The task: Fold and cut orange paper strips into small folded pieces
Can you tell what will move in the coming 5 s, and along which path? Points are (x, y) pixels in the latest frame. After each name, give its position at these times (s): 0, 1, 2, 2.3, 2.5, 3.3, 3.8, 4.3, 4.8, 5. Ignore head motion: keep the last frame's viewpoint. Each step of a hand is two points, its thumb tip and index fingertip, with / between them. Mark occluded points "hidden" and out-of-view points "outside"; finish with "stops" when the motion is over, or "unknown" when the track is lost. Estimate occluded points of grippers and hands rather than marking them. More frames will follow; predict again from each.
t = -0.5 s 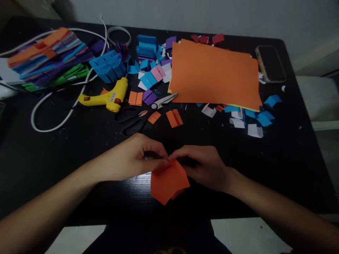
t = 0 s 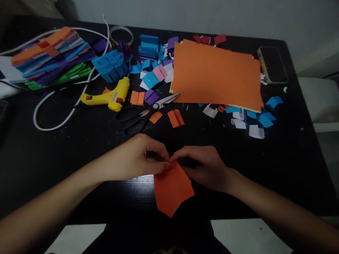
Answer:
creased orange paper strip: (173, 188) (173, 185) (171, 194) (172, 194) (171, 187) (179, 185) (177, 175) (180, 173) (188, 173) (193, 163)
left hand: (171, 165)/(170, 170) (163, 165)/(168, 169) (166, 169)/(169, 171) (167, 169)/(171, 172) (164, 167)/(168, 170) (172, 158)/(168, 164) (171, 147)/(173, 151) (170, 149)/(173, 151) (172, 148)/(173, 147) (171, 148)/(171, 144)
right hand: (172, 167)/(170, 163) (172, 167)/(171, 163) (172, 168)/(167, 165) (173, 168)/(168, 166) (172, 168)/(168, 164) (176, 160)/(169, 154) (177, 153)/(177, 148) (176, 162)/(178, 148) (179, 147)/(176, 145) (179, 152)/(175, 142)

